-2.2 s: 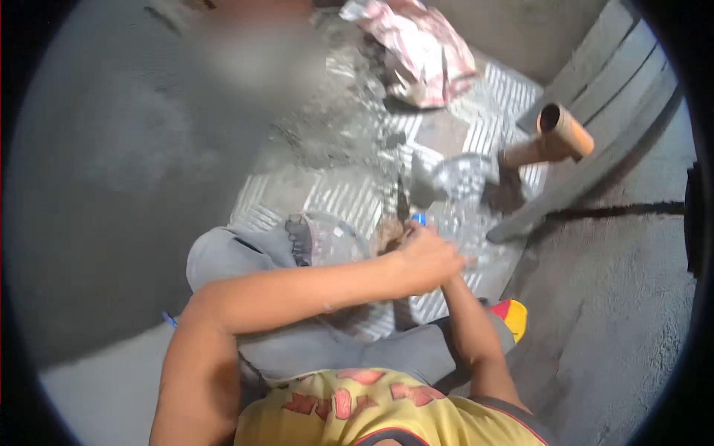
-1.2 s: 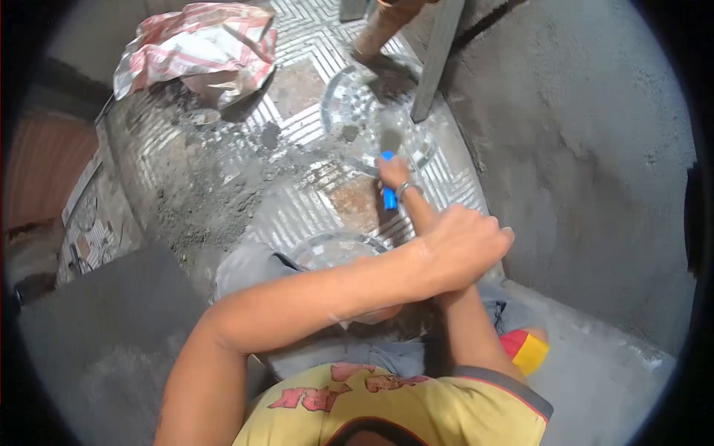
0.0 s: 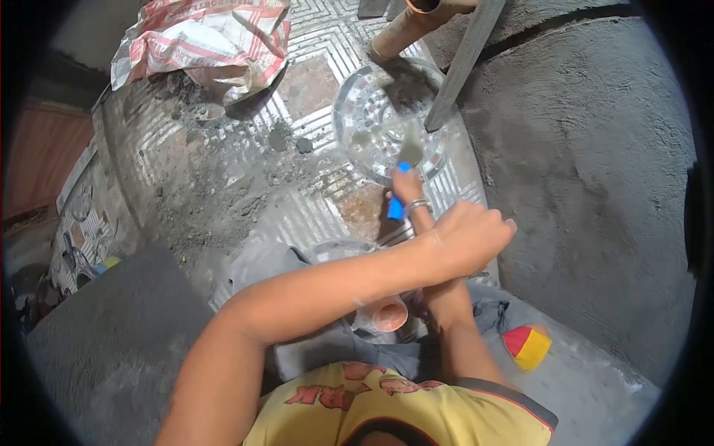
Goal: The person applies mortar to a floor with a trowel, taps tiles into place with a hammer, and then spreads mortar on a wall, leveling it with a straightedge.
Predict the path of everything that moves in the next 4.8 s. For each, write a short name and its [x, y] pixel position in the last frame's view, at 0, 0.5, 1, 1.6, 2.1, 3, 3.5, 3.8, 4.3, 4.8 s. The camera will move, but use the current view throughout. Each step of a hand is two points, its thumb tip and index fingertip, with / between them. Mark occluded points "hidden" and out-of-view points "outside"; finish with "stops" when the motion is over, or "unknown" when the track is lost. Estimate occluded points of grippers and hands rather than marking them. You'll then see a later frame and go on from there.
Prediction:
blue-handled trowel: [407, 161] [382, 119] [333, 167] [306, 196] [360, 175] [346, 208] [358, 221] [351, 217] [319, 180] [266, 178]
left hand: [485, 244]/[494, 232] [488, 240]/[500, 221] [490, 248]/[503, 231] [479, 255]/[490, 241] [475, 263]/[481, 257] [464, 281]/[472, 271] [456, 276]/[465, 265] [454, 278]/[461, 268] [457, 278]/[462, 270] [434, 217]/[450, 207]
right hand: [377, 178]/[386, 186] [368, 129]/[369, 140] [329, 179]/[341, 183] [304, 214]/[318, 213] [349, 192]/[351, 201] [335, 222]/[339, 229] [341, 232]/[348, 235] [331, 229]/[332, 236] [306, 199]/[318, 202] [285, 196]/[290, 180]

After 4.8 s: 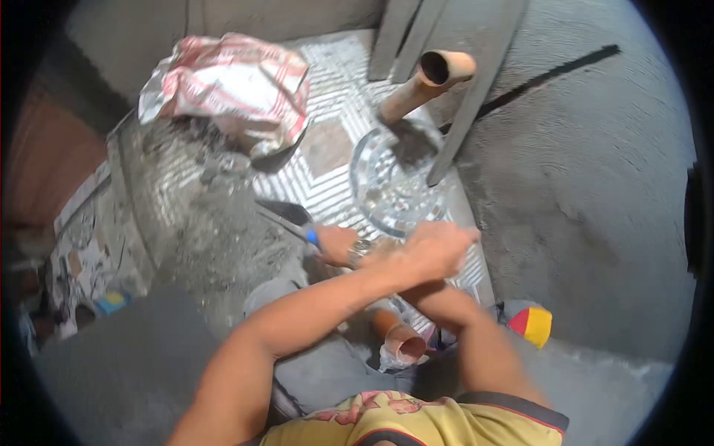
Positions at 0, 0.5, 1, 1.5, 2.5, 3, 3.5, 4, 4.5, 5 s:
blue-handled trowel: [299, 229] [421, 240] [384, 183] [555, 320] hidden hidden hidden hidden hidden hidden
long metal straightedge: [489, 72] [489, 72] outside hidden hidden hidden hidden hidden hidden hidden
left hand: [458, 251]/[468, 243] [481, 93]/[482, 78] outside unknown
right hand: [317, 245]/[321, 231] [443, 254]/[440, 247] [420, 196]/[402, 192] [574, 354]/[557, 329] unknown

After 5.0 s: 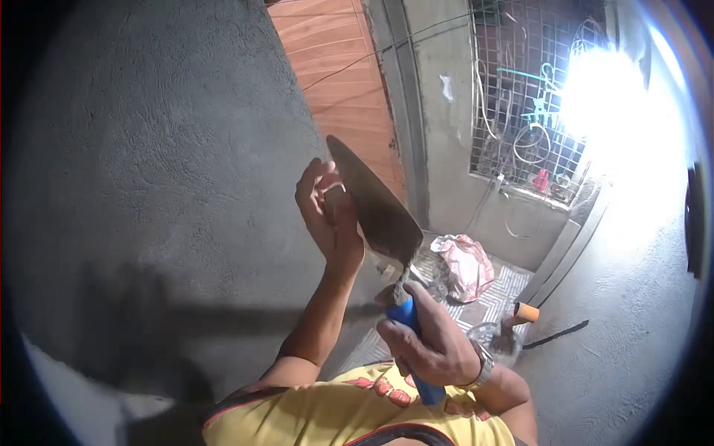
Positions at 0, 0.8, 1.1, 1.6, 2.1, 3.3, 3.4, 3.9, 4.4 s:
blue-handled trowel: [405, 255] [371, 266] [416, 300] [420, 245] [415, 202] [410, 242] [410, 259] [418, 276] [438, 286]
long metal straightedge: [363, 236] [328, 243] [345, 247] [377, 228] [374, 228] [391, 224] [381, 219] [402, 237] [388, 234]
left hand: [342, 194]/[315, 163] [295, 209]/[274, 178] [290, 199]/[295, 173] [351, 139]/[360, 122] [361, 129]/[366, 109] [350, 148]/[341, 150] [333, 150]/[325, 154] [330, 163]/[324, 162] [320, 176]/[313, 172]
right hand: [385, 324]/[393, 309] [364, 308]/[372, 309] [401, 317]/[409, 318] [406, 279]/[419, 261] [394, 250]/[411, 230] [396, 273]/[400, 281] [395, 284]/[400, 291] [403, 290]/[407, 297] [425, 300]/[427, 307]

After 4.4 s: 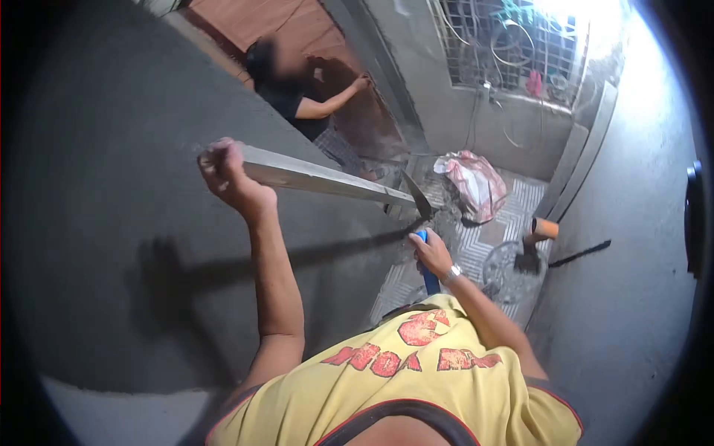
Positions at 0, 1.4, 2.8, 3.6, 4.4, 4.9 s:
blue-handled trowel: [425, 217] [275, 229] [346, 165] [324, 109] [356, 94] [374, 37]
long metal straightedge: [321, 181] [258, 234] [364, 198] [344, 146] [309, 202] [308, 207]
left hand: [227, 149]/[223, 147] [186, 186]/[176, 182] [234, 75]/[259, 60] [257, 57]/[273, 34] [183, 132]/[201, 84] [198, 132]/[218, 90]
right hand: [412, 235]/[418, 243] [278, 294]/[303, 284] [346, 231]/[354, 186] [314, 182]/[329, 149] [383, 183]/[402, 162] [388, 91]/[429, 102]

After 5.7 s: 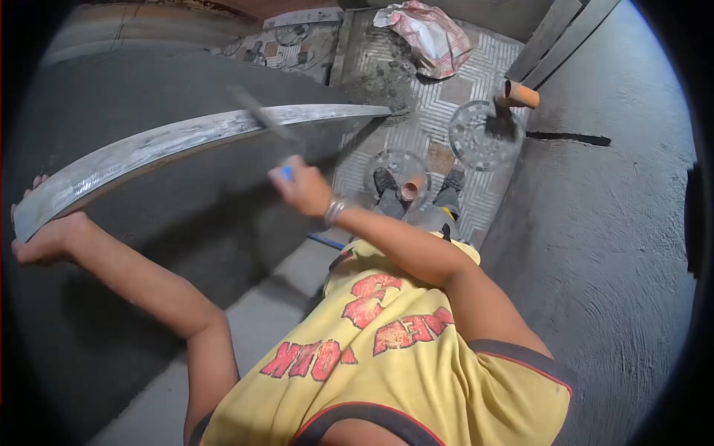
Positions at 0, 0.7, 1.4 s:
blue-handled trowel: [292, 145] [228, 182] [378, 122]
long metal straightedge: [206, 130] [210, 154] [219, 166]
left hand: [20, 237]/[22, 197] [34, 278]/[35, 242] [40, 297]/[41, 273]
right hand: [280, 172]/[293, 171] [251, 236]/[262, 210] [366, 146]/[376, 146]

